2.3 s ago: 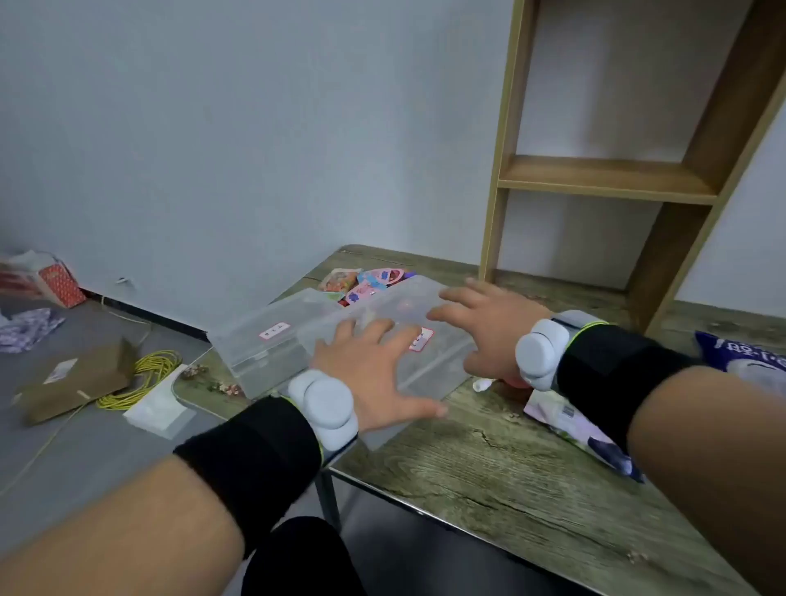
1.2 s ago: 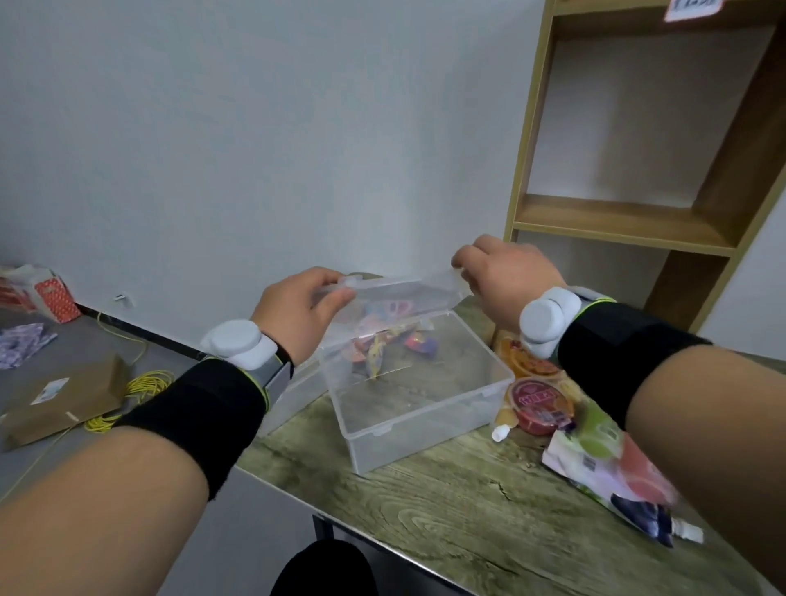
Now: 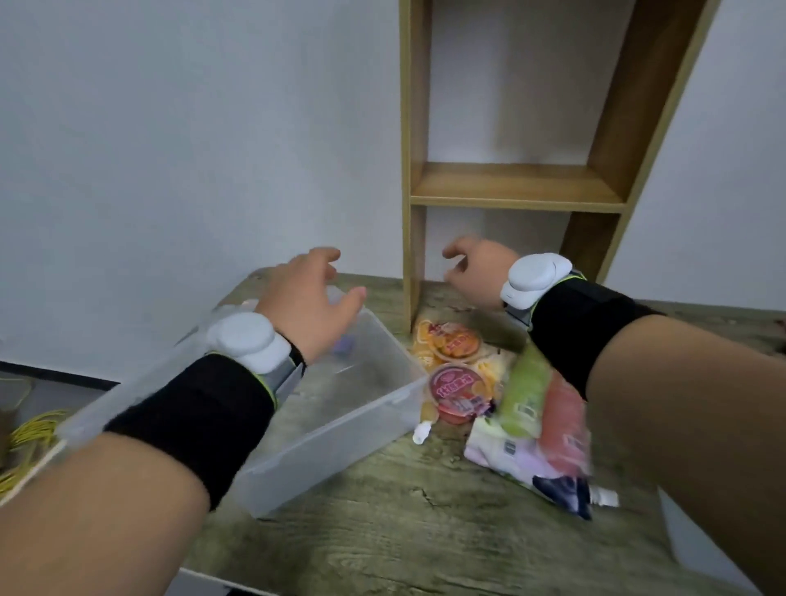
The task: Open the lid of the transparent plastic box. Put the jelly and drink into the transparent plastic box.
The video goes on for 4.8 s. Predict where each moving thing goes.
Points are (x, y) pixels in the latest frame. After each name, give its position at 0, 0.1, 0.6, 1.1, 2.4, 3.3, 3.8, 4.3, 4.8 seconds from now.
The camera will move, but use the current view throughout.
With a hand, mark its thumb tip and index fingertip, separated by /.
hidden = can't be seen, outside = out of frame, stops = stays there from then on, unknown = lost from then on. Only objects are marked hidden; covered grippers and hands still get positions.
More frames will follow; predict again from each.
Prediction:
red jelly cup: (459, 391) (459, 391) (466, 394) (474, 362) (275, 350) (298, 425) (296, 436) stops
orange jelly cup: (453, 340) (453, 340) (450, 335) hidden (361, 322) (345, 395) stops
orange drink tube: (426, 375) (426, 375) (426, 375) (426, 375) (426, 375) (426, 375) (426, 375) (423, 373) (428, 344)
left hand: (362, 287)/(335, 255) (424, 329)/(403, 283) (468, 426)/(458, 357) (483, 386)/(479, 327) (271, 343)/(278, 343) (298, 403)/(279, 373) (302, 361)/(299, 354) (364, 319)/(361, 311) (307, 312)/(309, 310)
right hand: (449, 268)/(443, 250) (470, 281)/(458, 259) (466, 349)/(448, 302) (458, 358)/(436, 326) (351, 296)/(349, 302) (345, 390)/(330, 368) (343, 317)/(336, 322) (410, 357)/(434, 355) (427, 333)/(436, 334)

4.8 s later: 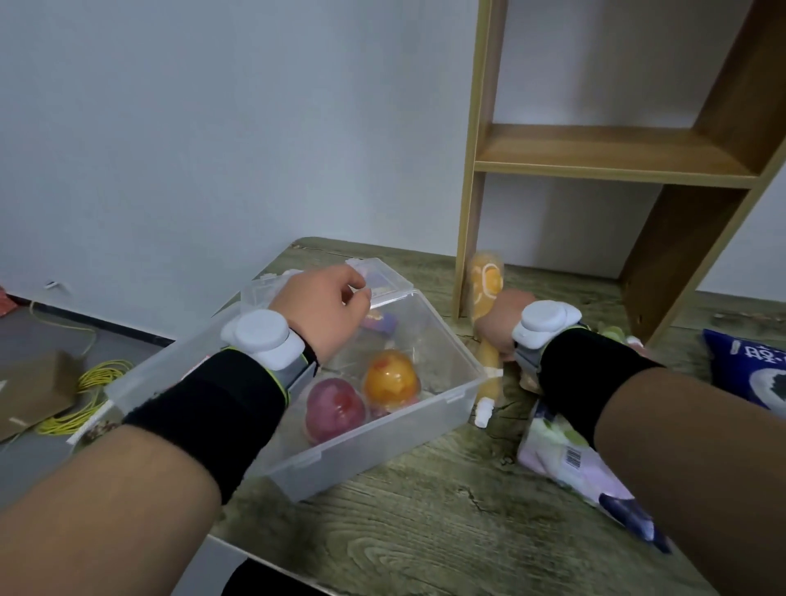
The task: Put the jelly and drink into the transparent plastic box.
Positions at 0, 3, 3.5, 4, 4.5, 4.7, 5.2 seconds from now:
orange drink tube: (486, 332) hidden (348, 373) stops
green drink tube: (612, 334) (580, 353) (462, 308) (378, 385) (393, 426) stops
left hand: (362, 288)/(363, 286) (480, 312)/(464, 318) (407, 330)/(399, 312) (349, 372)/(358, 359) (339, 384)/(336, 403) (344, 393)/(338, 409) (409, 327)/(401, 336)
right hand: (487, 320)/(499, 322) (574, 368)/(580, 361) (528, 333)/(501, 314) (414, 354)/(366, 356) (391, 371)/(402, 378) (401, 385)/(408, 395) (465, 301)/(462, 315)

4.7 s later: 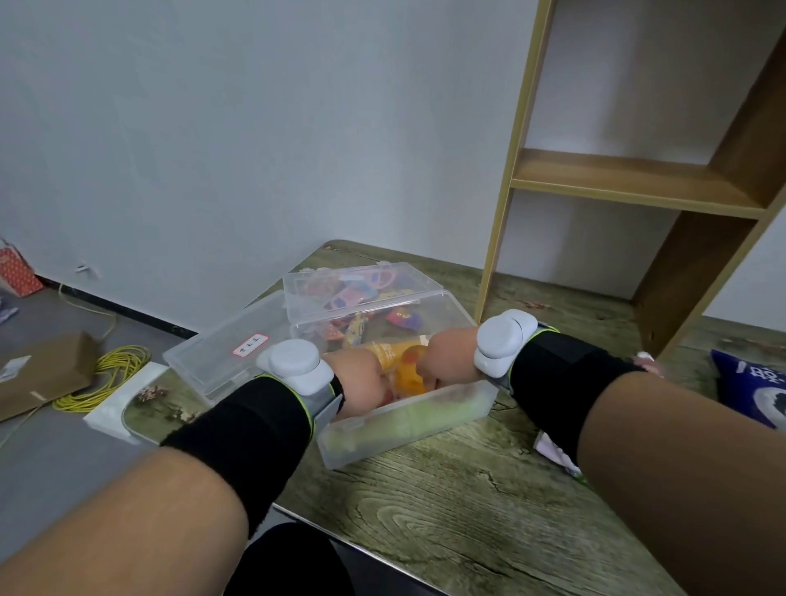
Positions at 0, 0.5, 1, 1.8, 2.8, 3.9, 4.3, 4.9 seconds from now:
pink drink tube: (647, 362) (647, 362) (638, 452) (477, 311) (393, 354) hidden hidden hidden
purple grape spouted pouch: (556, 455) (556, 455) (556, 455) (556, 455) (556, 455) (556, 455) (556, 455) (553, 482)
left hand: (380, 374)/(371, 390) (445, 318)/(436, 326) (538, 319)/(525, 320) (368, 292)/(370, 297) (360, 351)/(359, 356) (556, 299)/(541, 296) (605, 355)/(600, 332) (580, 403)/(556, 379)
right hand: (431, 373)/(435, 384) (497, 299)/(493, 312) (612, 391)/(624, 386) (515, 319)/(476, 306) (404, 339)/(407, 341) (615, 325)/(608, 328) (629, 432)/(672, 426) (602, 473)/(614, 455)

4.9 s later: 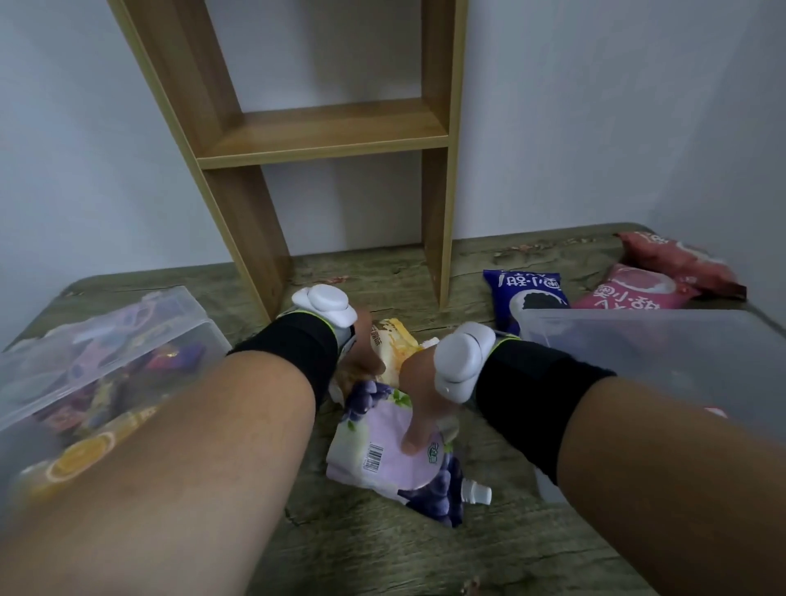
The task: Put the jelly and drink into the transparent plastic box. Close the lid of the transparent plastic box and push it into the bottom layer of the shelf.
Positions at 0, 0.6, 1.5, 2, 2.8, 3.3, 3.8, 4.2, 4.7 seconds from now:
small transparent plastic box with hinged lid: (104, 406) (104, 406) (104, 406) (104, 406) (104, 406) (168, 455) (176, 444) (126, 472) (122, 497)
yellow-orange spouted pouch: (387, 350) (296, 288) (4, 476) (68, 486) (81, 481) (49, 507) stops
purple grape spouted pouch: (393, 452) (410, 371) (184, 369) (166, 404) (173, 419) (183, 408) stops
left hand: (383, 373)/(359, 356) (318, 274)/(282, 261) (35, 423)/outside (51, 473)/(17, 452) (103, 475)/(96, 446) outside outside outside outside
right hand: (403, 442)/(414, 415) (402, 366)/(427, 353) (146, 367)/(187, 329) (161, 399)/(194, 393) (196, 435)/(153, 392) (144, 320)/(170, 293) (141, 276)/(187, 276) (100, 184)/(134, 266) (156, 326)/(175, 364)

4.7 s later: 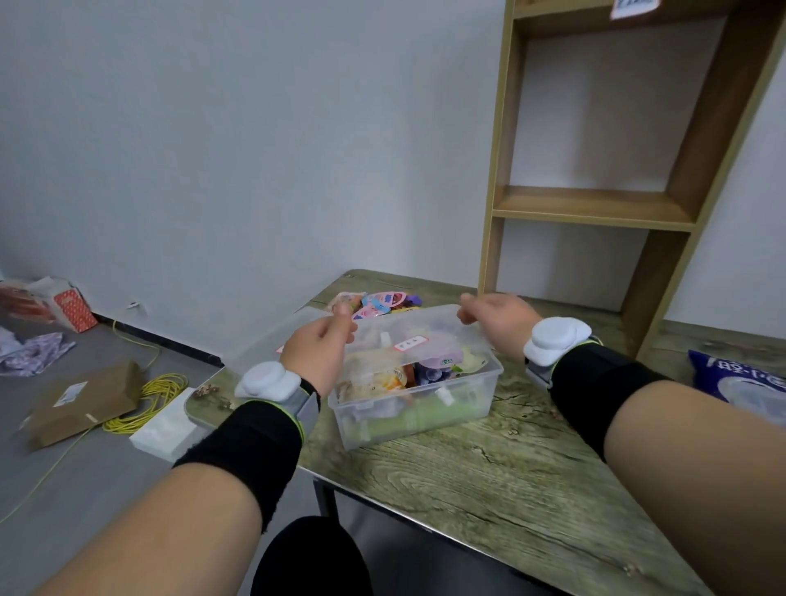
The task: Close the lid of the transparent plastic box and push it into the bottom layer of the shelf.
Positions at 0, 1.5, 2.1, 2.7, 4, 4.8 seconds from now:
small transparent plastic box with hinged lid: (414, 381) (406, 375) (481, 378) (574, 368) (564, 299) (567, 290)
left hand: (340, 303)/(361, 332) (410, 442)/(393, 373) (468, 437)/(468, 375) (560, 431)/(566, 374) (548, 328)/(552, 295) (589, 306)/(571, 281)
right hand: (465, 294)/(459, 321) (443, 426)/(444, 355) (514, 446)/(520, 377) (584, 442)/(616, 379) (572, 319)/(584, 294) (626, 287)/(629, 290)

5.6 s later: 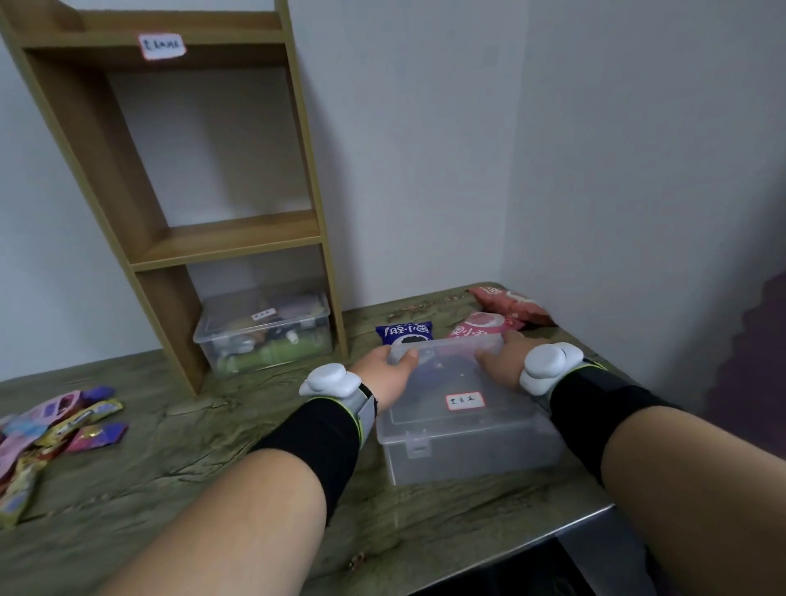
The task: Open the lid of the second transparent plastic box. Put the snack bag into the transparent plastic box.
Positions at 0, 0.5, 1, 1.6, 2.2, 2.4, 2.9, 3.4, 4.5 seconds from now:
large transparent plastic box with hinged lid: (467, 412) (309, 426) (277, 421) (266, 424) (264, 404) (273, 405) (265, 396) stops
blue snack bag: (405, 335) (405, 335) (405, 335) (405, 335) (405, 335) (405, 335) (405, 335) (405, 335) (386, 327)
pink snack bag: (484, 327) (484, 327) (484, 327) (484, 327) (484, 327) (484, 327) (484, 327) (484, 327) (462, 334)
left hand: (412, 347)/(391, 344) (249, 381)/(218, 373) (241, 424)/(230, 377) (202, 434)/(212, 409) (174, 299)/(165, 321) (181, 322)/(177, 356) (219, 291)/(212, 293) (409, 293)/(385, 293) (395, 306)/(359, 291)
right hand: (480, 344)/(498, 338) (320, 375)/(361, 350) (259, 400)/(285, 349) (339, 387)/(316, 371) (302, 266)/(333, 263) (310, 289)/(337, 297) (346, 280)/(368, 288) (464, 297)/(483, 288) (454, 324)/(469, 298)

